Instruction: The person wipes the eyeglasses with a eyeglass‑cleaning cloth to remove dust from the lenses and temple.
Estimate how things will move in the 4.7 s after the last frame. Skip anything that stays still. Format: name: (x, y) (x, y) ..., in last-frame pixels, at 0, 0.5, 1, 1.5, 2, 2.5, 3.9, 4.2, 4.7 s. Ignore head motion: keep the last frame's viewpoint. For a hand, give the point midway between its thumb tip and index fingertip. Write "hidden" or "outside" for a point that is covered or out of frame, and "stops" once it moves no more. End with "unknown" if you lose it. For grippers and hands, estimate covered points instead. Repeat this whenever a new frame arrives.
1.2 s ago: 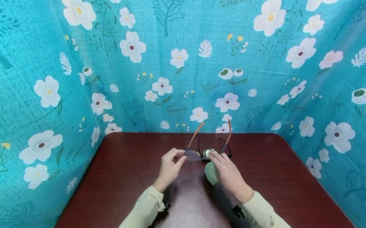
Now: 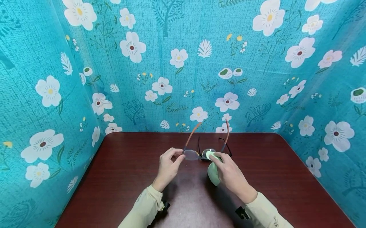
clear eyeglasses with orange temples: (202, 152) (201, 150) (203, 151) (205, 153) (207, 155) (208, 155) (209, 157) stops
light green cleaning cloth: (213, 170) (207, 168) (203, 169) (205, 172) (205, 173) (204, 174) (202, 176) (201, 176) (199, 175)
left hand: (188, 154) (187, 153) (190, 155) (191, 156) (192, 157) (194, 159) stops
right hand: (217, 161) (215, 159) (209, 160) (207, 162) (204, 165) (202, 162) (201, 162) stops

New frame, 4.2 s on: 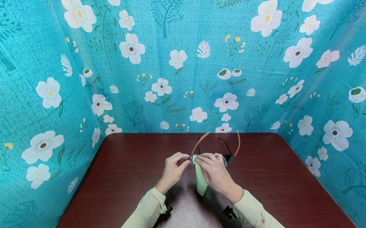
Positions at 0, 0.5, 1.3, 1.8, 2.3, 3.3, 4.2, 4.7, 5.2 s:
clear eyeglasses with orange temples: (208, 157) (209, 158) (208, 156) (200, 152) (197, 155) (191, 164) (191, 169) stops
light green cleaning cloth: (200, 176) (199, 175) (199, 175) (202, 178) (201, 178) (205, 167) (206, 176) (207, 177) (207, 180)
left hand: (194, 159) (194, 160) (193, 157) (188, 153) (186, 152) (190, 152) (196, 154) stops
right hand: (199, 162) (198, 163) (201, 162) (204, 162) (206, 162) (213, 149) (198, 156) stops

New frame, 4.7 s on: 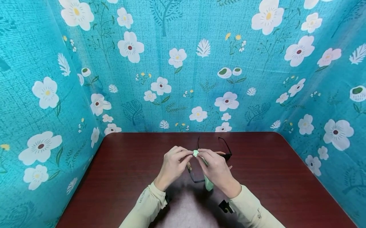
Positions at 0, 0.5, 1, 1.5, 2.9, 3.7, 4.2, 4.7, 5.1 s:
clear eyeglasses with orange temples: (191, 170) (190, 170) (190, 171) (187, 171) (186, 169) (179, 165) (162, 162) (146, 159) (138, 157)
light green cleaning cloth: (208, 178) (207, 180) (209, 179) (209, 178) (212, 173) (215, 159) (229, 157) (239, 159) (242, 156)
left hand: (196, 155) (196, 157) (195, 158) (192, 158) (189, 156) (176, 151) (153, 147) (134, 150) (125, 152)
right hand: (199, 157) (201, 157) (205, 158) (209, 158) (216, 153) (226, 145) (240, 145) (249, 147) (254, 147)

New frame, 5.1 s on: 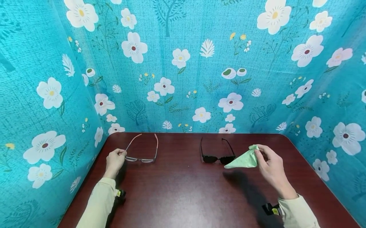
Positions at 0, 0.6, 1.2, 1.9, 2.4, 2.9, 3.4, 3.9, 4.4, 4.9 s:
light green cleaning cloth: (245, 159) (251, 164) (251, 167) (251, 167) (249, 171) (248, 171) (247, 169) (241, 166) (240, 157) (221, 153)
black sunglasses: (218, 158) (218, 158) (218, 158) (218, 158) (218, 158) (219, 158) (216, 156) (218, 145) (206, 145) (205, 153)
left hand: (127, 152) (122, 154) (125, 151) (191, 156) (206, 155) (207, 159) (210, 155) (205, 143) (192, 145) (191, 153)
right hand: (258, 149) (261, 151) (260, 151) (259, 152) (256, 153) (256, 154) (253, 154) (254, 151) (249, 146) (227, 149)

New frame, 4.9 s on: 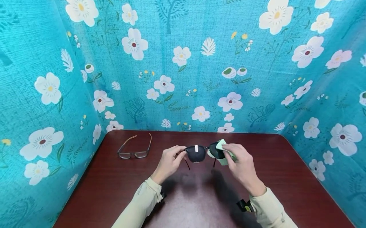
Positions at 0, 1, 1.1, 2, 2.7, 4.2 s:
light green cleaning cloth: (221, 152) (215, 152) (214, 152) (215, 151) (212, 150) (209, 154)
right hand: (227, 149) (215, 159) (215, 160) (218, 156) (213, 155) (205, 163)

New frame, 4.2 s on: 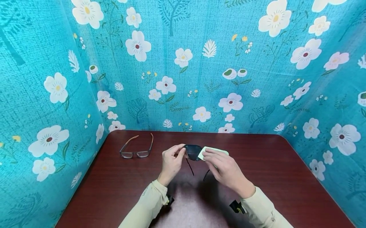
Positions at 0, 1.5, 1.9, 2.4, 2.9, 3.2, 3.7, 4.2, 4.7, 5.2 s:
right hand: (207, 161) (203, 164) (202, 163) (200, 162) (199, 161) (198, 159) (197, 157) (197, 161) (200, 166) (217, 159)

